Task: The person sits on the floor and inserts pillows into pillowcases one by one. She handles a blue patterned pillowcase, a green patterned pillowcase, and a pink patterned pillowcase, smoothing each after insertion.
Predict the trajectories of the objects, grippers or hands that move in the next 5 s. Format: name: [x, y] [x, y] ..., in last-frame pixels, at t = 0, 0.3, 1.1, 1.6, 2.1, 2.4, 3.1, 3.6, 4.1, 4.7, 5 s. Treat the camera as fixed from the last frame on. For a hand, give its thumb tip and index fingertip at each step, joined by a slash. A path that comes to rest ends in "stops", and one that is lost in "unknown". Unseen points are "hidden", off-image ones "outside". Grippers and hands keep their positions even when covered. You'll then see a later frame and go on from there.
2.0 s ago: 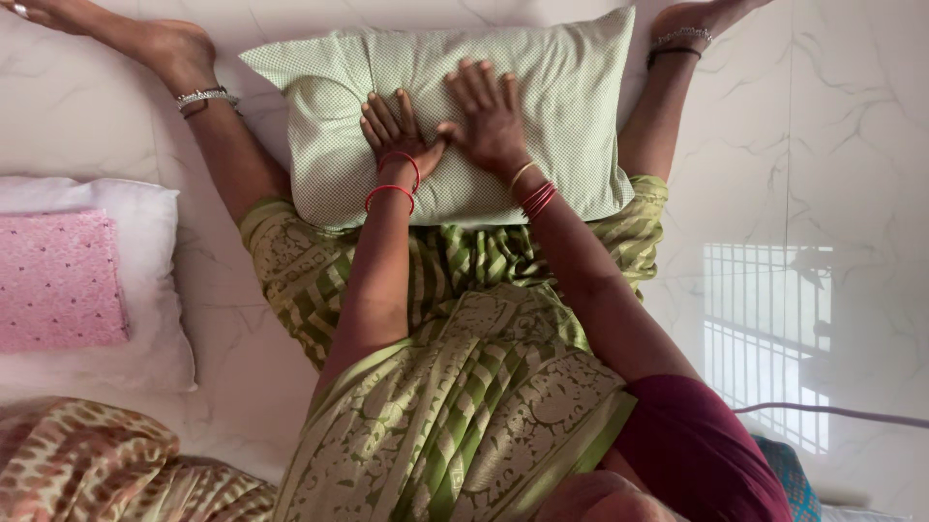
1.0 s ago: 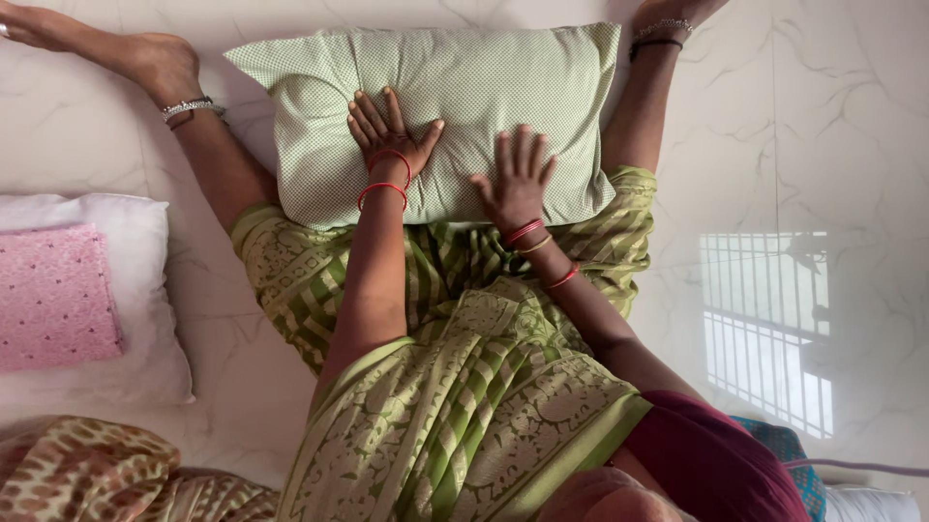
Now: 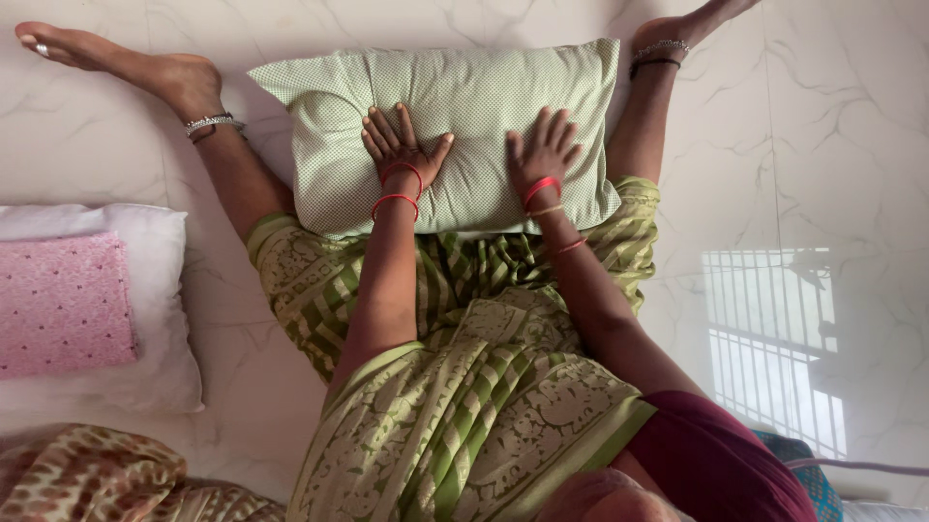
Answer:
green checked pillow: [453, 139] [452, 139] [451, 137] [451, 146] [445, 144] [457, 147] [679, 118] outside [815, 324] stops
left hand: [452, 135]/[395, 102] [450, 134]/[395, 100] [448, 136]/[392, 99] [439, 152]/[397, 113] [423, 214]/[396, 179] [424, 210]/[395, 179] [379, 204]/[330, 200] [384, 203]/[337, 199] [432, 217]/[413, 203] [411, 214]/[406, 209] [411, 210]/[407, 203]
right hand: [508, 130]/[546, 104] [440, 190]/[450, 150] [467, 139]/[496, 100] [466, 149]/[495, 109] [528, 145]/[584, 136] [539, 156]/[567, 173] [700, 135]/[724, 118] outside [533, 242]/[539, 236] [496, 224]/[496, 219] [498, 224]/[499, 219]

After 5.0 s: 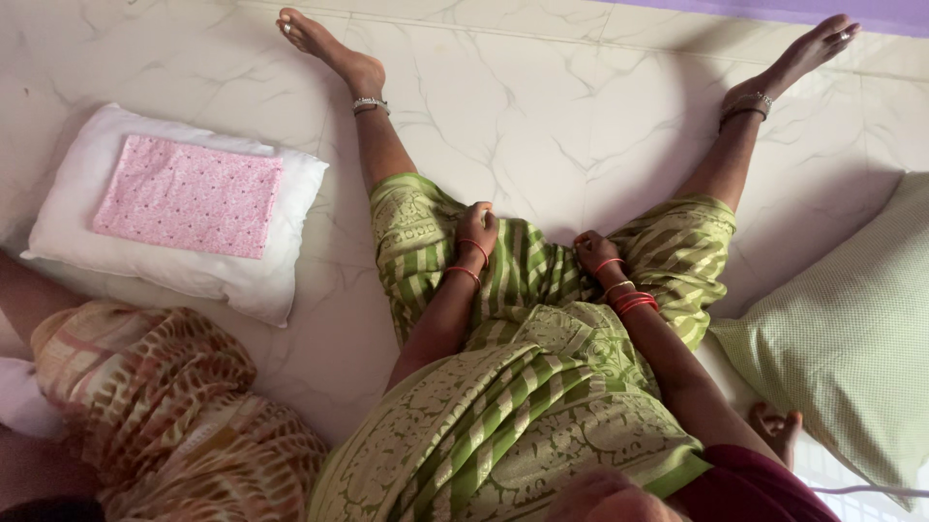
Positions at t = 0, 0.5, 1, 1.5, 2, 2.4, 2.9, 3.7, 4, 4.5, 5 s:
white pillow: [179, 212] [179, 212] [231, 222] [400, 179] [497, 155] [495, 155] [502, 154] [506, 148] [507, 152] [489, 138] [501, 121]
pink patterned pillowcase: [190, 197] [190, 197] [246, 181] [441, 153] [555, 153] [553, 151] [564, 154] [571, 149] [568, 152] [547, 134] [560, 119]
left hand: [491, 210]/[489, 202] [301, 260]/[230, 260] [347, 198]/[314, 191] [524, 250]/[504, 220] [542, 258]/[546, 248] [529, 249]/[537, 250] [533, 250]/[539, 253] [533, 246]/[540, 248] [533, 247]/[539, 249] [520, 249]/[511, 219] [510, 258]/[505, 234]
right hand: [571, 240]/[573, 236] [572, 239]/[574, 235] [566, 240]/[569, 235] [578, 213]/[576, 216] [641, 201]/[624, 196] [633, 196]/[610, 191] [634, 194]/[607, 189] [632, 188]/[607, 186] [635, 191]/[612, 188] [585, 227]/[621, 198] [557, 239]/[563, 217]

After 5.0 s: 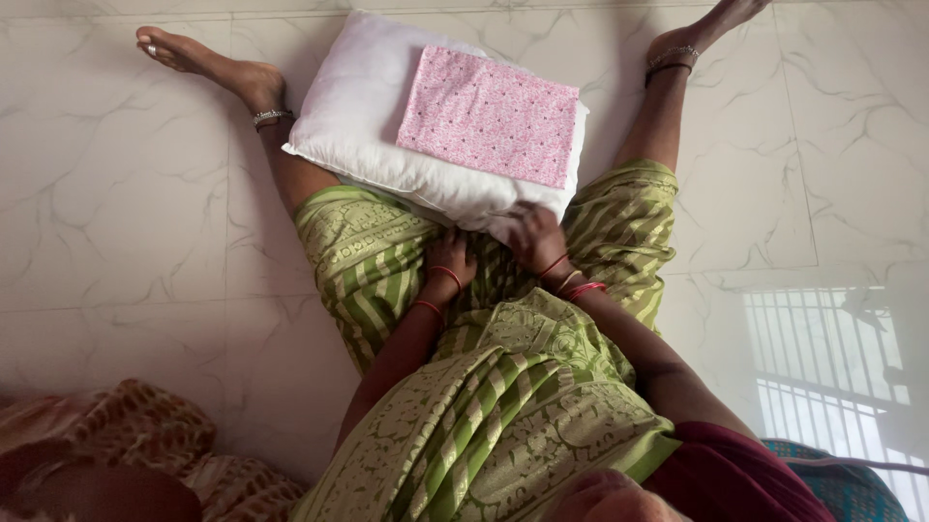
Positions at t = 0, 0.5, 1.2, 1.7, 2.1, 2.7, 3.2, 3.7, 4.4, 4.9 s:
white pillow: [436, 122] [465, 112] [470, 120] stops
pink patterned pillowcase: [489, 116] [513, 88] [517, 92] [547, 52] [537, 93] [547, 94] [504, 193] [511, 201] [501, 205] [500, 206]
left hand: [473, 256]/[463, 233] [475, 262]/[468, 261] [476, 260]/[466, 254] [477, 262]/[467, 257] [480, 260]/[470, 247] [485, 253]/[473, 238] [460, 221]/[455, 210] [487, 245]/[488, 242] [454, 221]/[459, 223] [468, 228]/[470, 230]
right hand: [514, 232]/[516, 209] [543, 216]/[553, 183] [474, 150]/[489, 132] [584, 59]/[565, 61] [541, 154]/[572, 117] [511, 147]/[509, 144] [524, 206]/[517, 218] [494, 226]/[496, 224] [507, 225]/[508, 234] [510, 227]/[512, 233]

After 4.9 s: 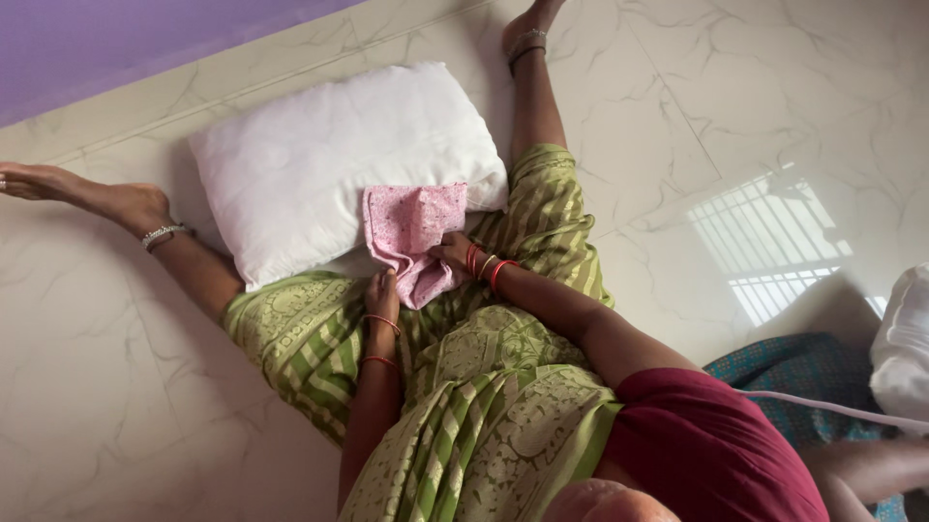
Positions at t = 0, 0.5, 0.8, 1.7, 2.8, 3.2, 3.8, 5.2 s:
pink patterned pillowcase: [414, 235] [415, 237] [414, 239] [415, 239] [415, 240] [414, 238] [327, 130] [301, 113]
left hand: [390, 268]/[394, 268] [392, 270]/[394, 269] [393, 269]/[395, 270] [394, 269]/[395, 270] [394, 272]/[396, 270] [372, 270]/[375, 272] [231, 219]/[203, 214] [241, 264]/[214, 253]
right hand: [431, 250]/[436, 255] [426, 252]/[429, 256] [428, 253]/[431, 256] [427, 251]/[430, 256] [426, 253]/[430, 260] [431, 240]/[430, 248] [477, 82]/[473, 74] [419, 236]/[433, 189]

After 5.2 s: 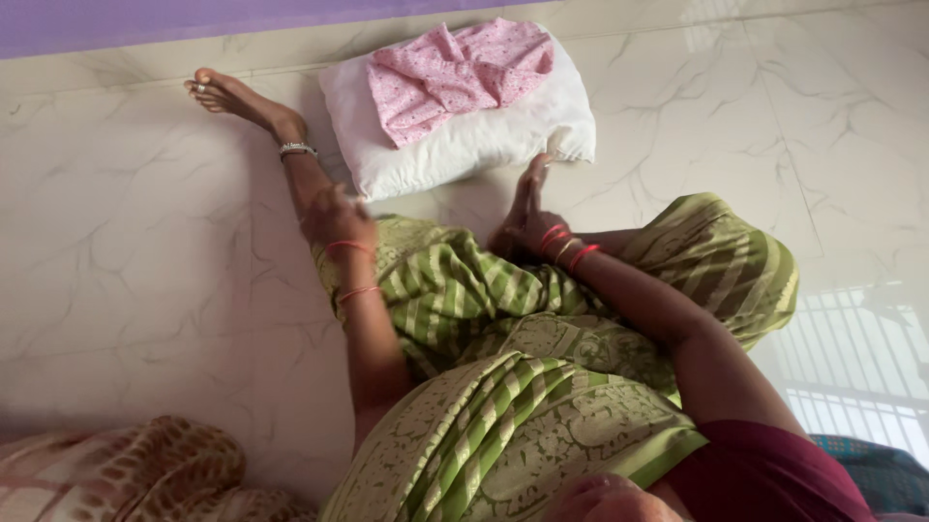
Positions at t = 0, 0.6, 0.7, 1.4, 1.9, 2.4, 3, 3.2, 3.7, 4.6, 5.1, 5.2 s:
white pillow: [457, 113] [457, 113] [457, 113] [457, 113] [471, 123] [514, 141] [493, 152] stops
pink patterned pillowcase: [459, 75] [459, 75] [459, 75] [459, 75] [459, 75] [520, 106] [496, 183] [493, 179] [490, 191] [477, 216] [494, 219] [484, 225]
left hand: [359, 201]/[341, 185] [275, 201]/[260, 202] [281, 201]/[266, 198] [505, 292]/[508, 295] [398, 222]/[370, 217] [440, 222]/[413, 201] [384, 228]/[368, 221] [401, 218]/[393, 216] [397, 219]/[386, 214] [379, 225]/[391, 229] [415, 224]/[410, 210] [442, 235]/[413, 210]
right hand: [513, 229]/[539, 190] [481, 301]/[489, 294] [482, 301]/[490, 297] [530, 207]/[534, 192] [590, 187]/[600, 190] [569, 136]/[578, 101] [510, 221]/[513, 202] [536, 188]/[541, 173] [518, 260]/[524, 257] [542, 180]/[552, 176] [580, 162]/[576, 149] [542, 178]/[542, 166]

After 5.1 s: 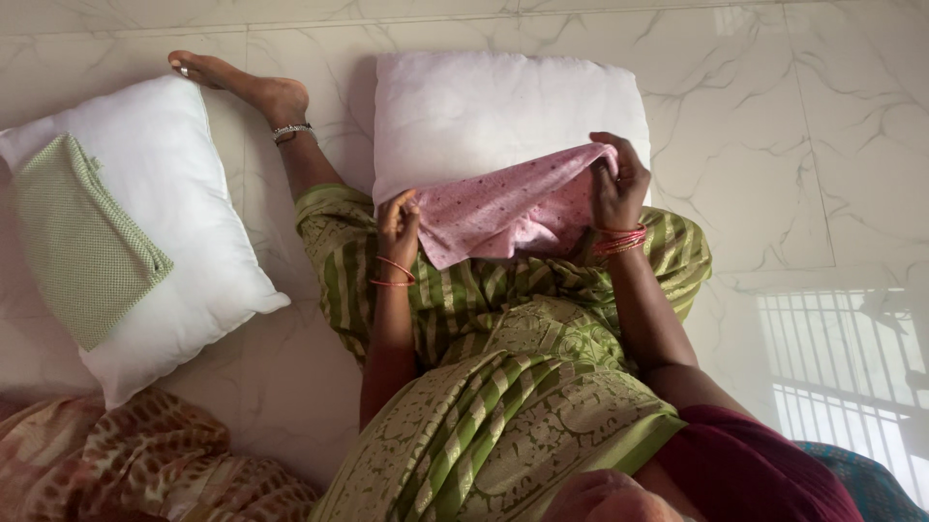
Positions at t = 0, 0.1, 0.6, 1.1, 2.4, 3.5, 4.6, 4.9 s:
white pillow: [511, 135] [511, 135] [511, 135] [511, 135] [642, 139] [651, 143] stops
pink patterned pillowcase: [505, 207] [496, 214] [447, 230] [247, 182] [374, 140] stops
left hand: [420, 208]/[415, 192] [450, 221]/[420, 193] [369, 214]/[363, 215] [350, 126]/[312, 104] [429, 222]/[413, 201] [444, 233]/[444, 217] stops
right hand: [597, 153]/[594, 139] [557, 168]/[558, 155] [533, 227]/[529, 222] [482, 265]/[496, 284] [622, 160]/[631, 168] [552, 168]/[548, 131] [548, 177]/[547, 138] [556, 166]/[557, 132]

